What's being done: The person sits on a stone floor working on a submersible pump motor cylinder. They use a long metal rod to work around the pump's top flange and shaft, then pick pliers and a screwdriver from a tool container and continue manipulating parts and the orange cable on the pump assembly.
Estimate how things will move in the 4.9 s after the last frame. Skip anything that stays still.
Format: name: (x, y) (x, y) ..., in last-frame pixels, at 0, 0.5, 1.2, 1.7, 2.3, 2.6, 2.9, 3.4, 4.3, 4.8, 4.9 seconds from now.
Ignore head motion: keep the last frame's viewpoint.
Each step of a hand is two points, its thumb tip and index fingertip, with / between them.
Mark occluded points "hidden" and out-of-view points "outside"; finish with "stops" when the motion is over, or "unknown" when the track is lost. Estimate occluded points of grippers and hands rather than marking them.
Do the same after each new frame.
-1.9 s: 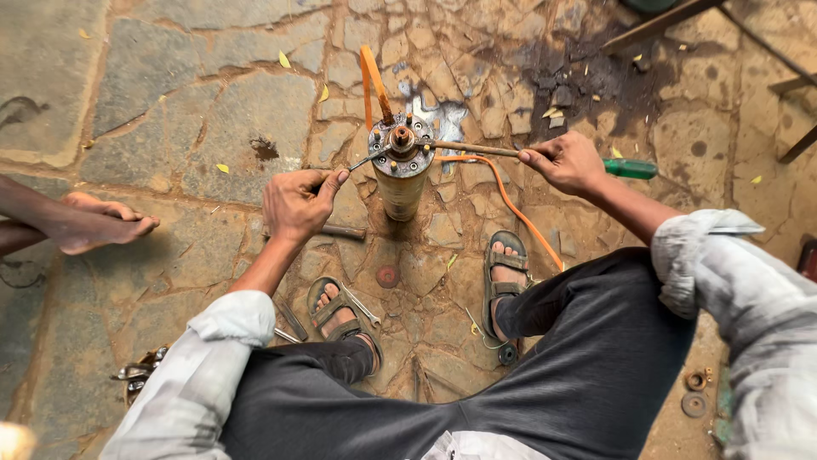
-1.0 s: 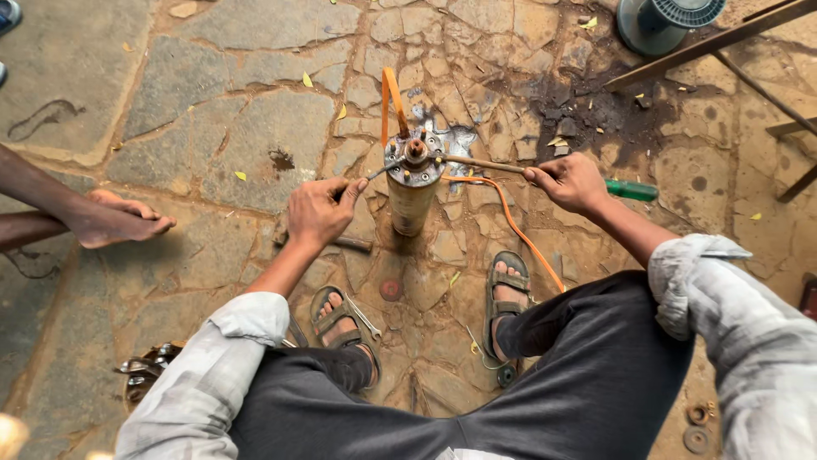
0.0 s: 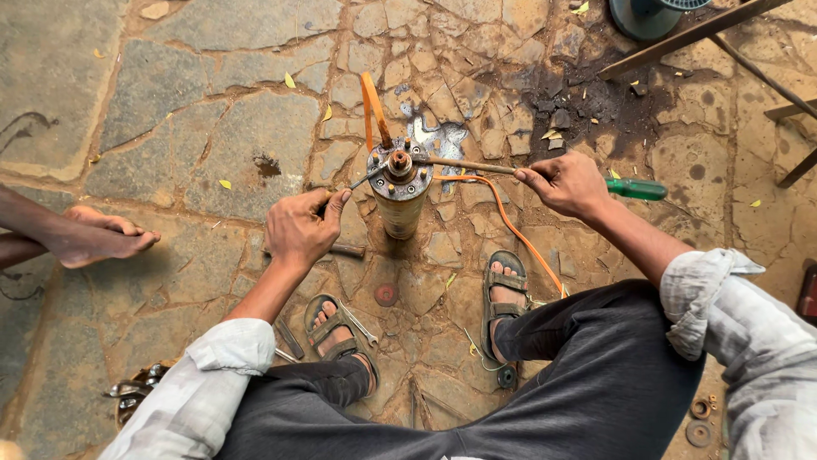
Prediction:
long green-handled screwdriver: (513, 171) (515, 179) (528, 174) (503, 210) (481, 261) (473, 257) (470, 261) (467, 251) (471, 248) (508, 185) (506, 182)
left hand: (346, 192)/(331, 209) (343, 201)/(336, 209) (346, 177)/(329, 190) (344, 180)/(339, 180) (349, 184)/(341, 188) (348, 182)/(341, 187) (351, 186)/(339, 193) (356, 189)/(344, 196) (357, 192)/(343, 200) (354, 193)/(340, 205) (354, 194)/(339, 218)
right hand: (516, 174)/(525, 174) (521, 183)/(525, 184) (533, 178)/(561, 195) (504, 215)/(525, 225) (485, 268)/(498, 297) (476, 265)/(484, 292) (472, 266)/(473, 292) (469, 254)/(467, 282) (474, 257)/(472, 276) (513, 190)/(519, 187) (511, 188)/(511, 189)

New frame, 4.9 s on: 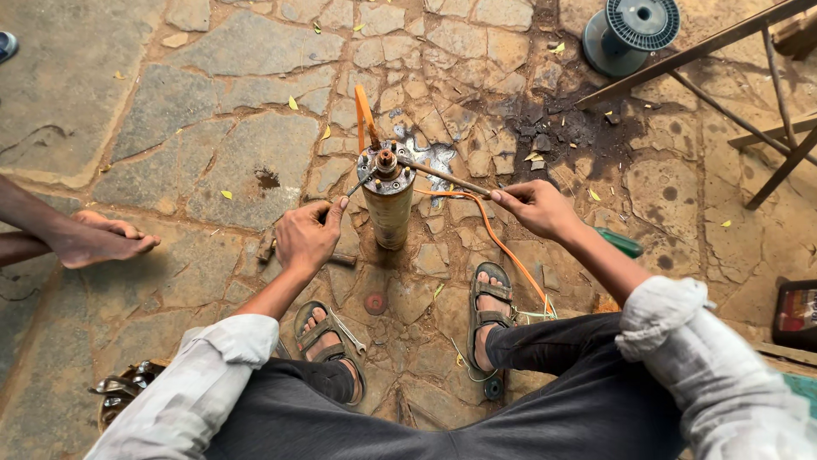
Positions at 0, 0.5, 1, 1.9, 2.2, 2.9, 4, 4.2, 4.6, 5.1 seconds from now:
long green-handled screwdriver: (489, 193) (489, 199) (486, 180) (493, 180) (502, 213) (474, 249) (472, 245) (473, 243) (471, 240) (499, 198)
left hand: (347, 199)/(332, 224) (346, 209)/(328, 234) (345, 198)/(332, 210) (344, 202)/(336, 205) (353, 200)/(340, 208) (348, 205)/(341, 209) (346, 198)/(337, 217) (349, 199)/(341, 213) (349, 198)/(334, 226) (348, 198)/(341, 221)
right hand: (493, 197)/(493, 200) (493, 203)/(492, 208) (489, 184)/(489, 188) (501, 181)/(496, 184) (509, 221)/(508, 219) (478, 255)/(472, 261) (476, 250)/(469, 252) (479, 249)/(470, 251) (475, 245)/(469, 248) (506, 198)/(504, 201)

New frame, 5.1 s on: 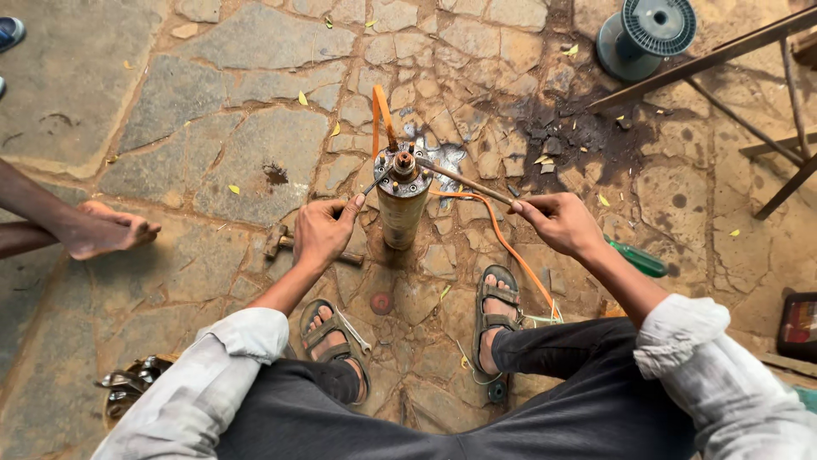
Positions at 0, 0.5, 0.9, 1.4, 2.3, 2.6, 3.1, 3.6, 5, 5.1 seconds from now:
long green-handled screwdriver: (511, 202) (501, 198) (497, 188) (498, 239) (458, 269) (457, 265) (454, 258) (507, 208) (523, 217) (495, 231)
right hand: (518, 202)/(516, 205) (506, 203)/(503, 207) (500, 190)/(499, 193) (492, 245)/(484, 247) (460, 272)/(457, 286) (459, 272)/(454, 280) (454, 264)/(450, 273) (512, 208)/(510, 218) (513, 206)/(504, 210) (489, 238)/(486, 249)

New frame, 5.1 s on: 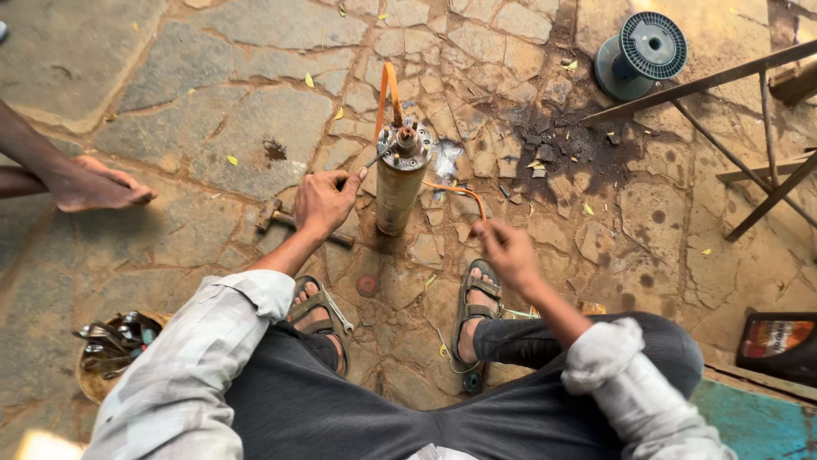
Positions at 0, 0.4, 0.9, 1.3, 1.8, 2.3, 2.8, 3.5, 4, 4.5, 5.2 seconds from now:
long green-handled screwdriver: (485, 222) (449, 242) (435, 250) (439, 266) (496, 210) (489, 194) (495, 210) (492, 185) (493, 191) (491, 187) (454, 232)
small thin metal screwdriver: (371, 164) (371, 166) (369, 172) (374, 186) (371, 170) (366, 176) (368, 194) (371, 168) (369, 175) (368, 177) (371, 159)
left hand: (365, 173)/(354, 190) (364, 175)/(352, 188) (364, 181)/(347, 188) (368, 191)/(353, 199) (363, 180)/(347, 201) (357, 183)/(345, 198) (360, 200)/(342, 222) (359, 181)/(352, 189) (361, 180)/(346, 210) (360, 181)/(348, 201) (364, 164)/(347, 196)
right hand: (478, 228)/(475, 240) (452, 246)/(450, 267) (438, 255)/(433, 275) (440, 270)/(430, 278) (496, 211)/(491, 223) (491, 197)/(493, 211) (498, 212)/(496, 216) (490, 184)/(488, 192) (496, 196)/(493, 201) (492, 187)/(491, 194) (456, 236)/(454, 254)

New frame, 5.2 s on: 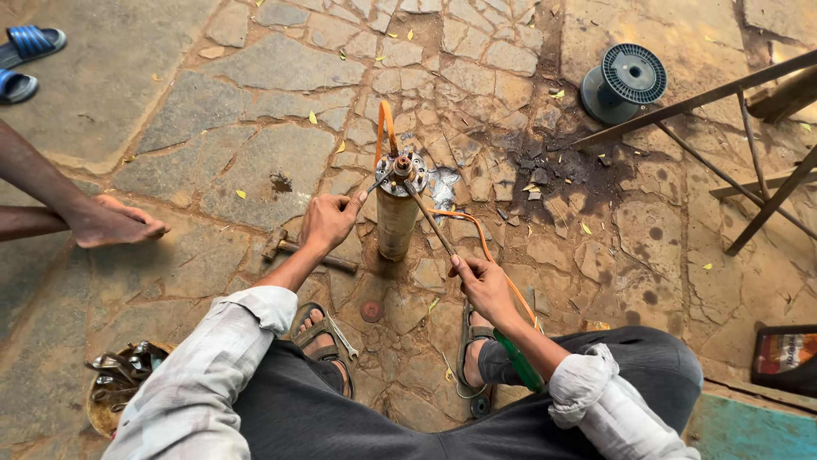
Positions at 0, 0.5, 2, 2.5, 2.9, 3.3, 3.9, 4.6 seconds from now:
long green-handled screwdriver: (453, 254) (447, 265) (490, 218) (488, 220) (490, 208) (486, 211) (486, 219) (504, 163)
small thin metal screwdriver: (371, 188) (369, 202) (374, 205) (375, 212) (370, 193) (370, 191) (371, 205) (316, 167)
left hand: (365, 193)/(349, 223) (365, 206)/(354, 217) (369, 211)/(354, 218) (369, 220)/(358, 233) (364, 204)/(351, 216) (365, 198)/(349, 210) (369, 211)/(356, 216) (317, 173)/(310, 197)
right hand: (456, 258)/(454, 276) (450, 267)/(446, 282) (494, 220)/(496, 226) (492, 222)/(487, 223) (491, 210)/(489, 212) (489, 211)/(489, 218) (488, 219)/(484, 224) (503, 161)/(497, 167)

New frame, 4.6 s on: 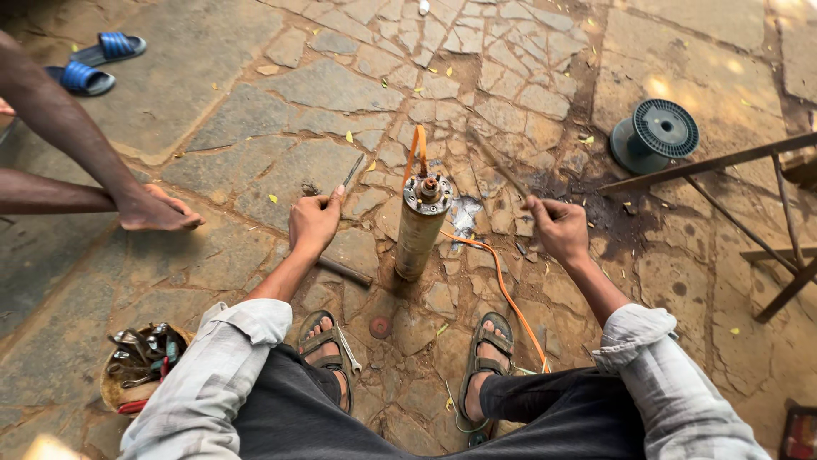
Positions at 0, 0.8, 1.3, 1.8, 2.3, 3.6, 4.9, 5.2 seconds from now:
long green-handled screwdriver: (527, 197) (496, 167) (521, 201) (514, 232) (502, 241) (465, 285) (446, 293) (497, 255)
small thin metal screwdriver: (347, 180) (361, 221) (260, 127) (386, 211) (383, 216) (400, 212) stops
left hand: (347, 185)/(337, 208) (347, 229)/(339, 227) (284, 143)/(294, 154) (379, 219)/(366, 227) (373, 222)/(363, 224) (395, 218)/(381, 224) (386, 222)/(375, 231) (391, 215)/(379, 228)
right hand: (527, 195)/(520, 200) (500, 171)/(515, 170) (517, 202)/(529, 201) (511, 228)/(513, 237) (501, 242)/(501, 246) (465, 290)/(461, 309) (446, 299)/(440, 305) (502, 258)/(496, 268)

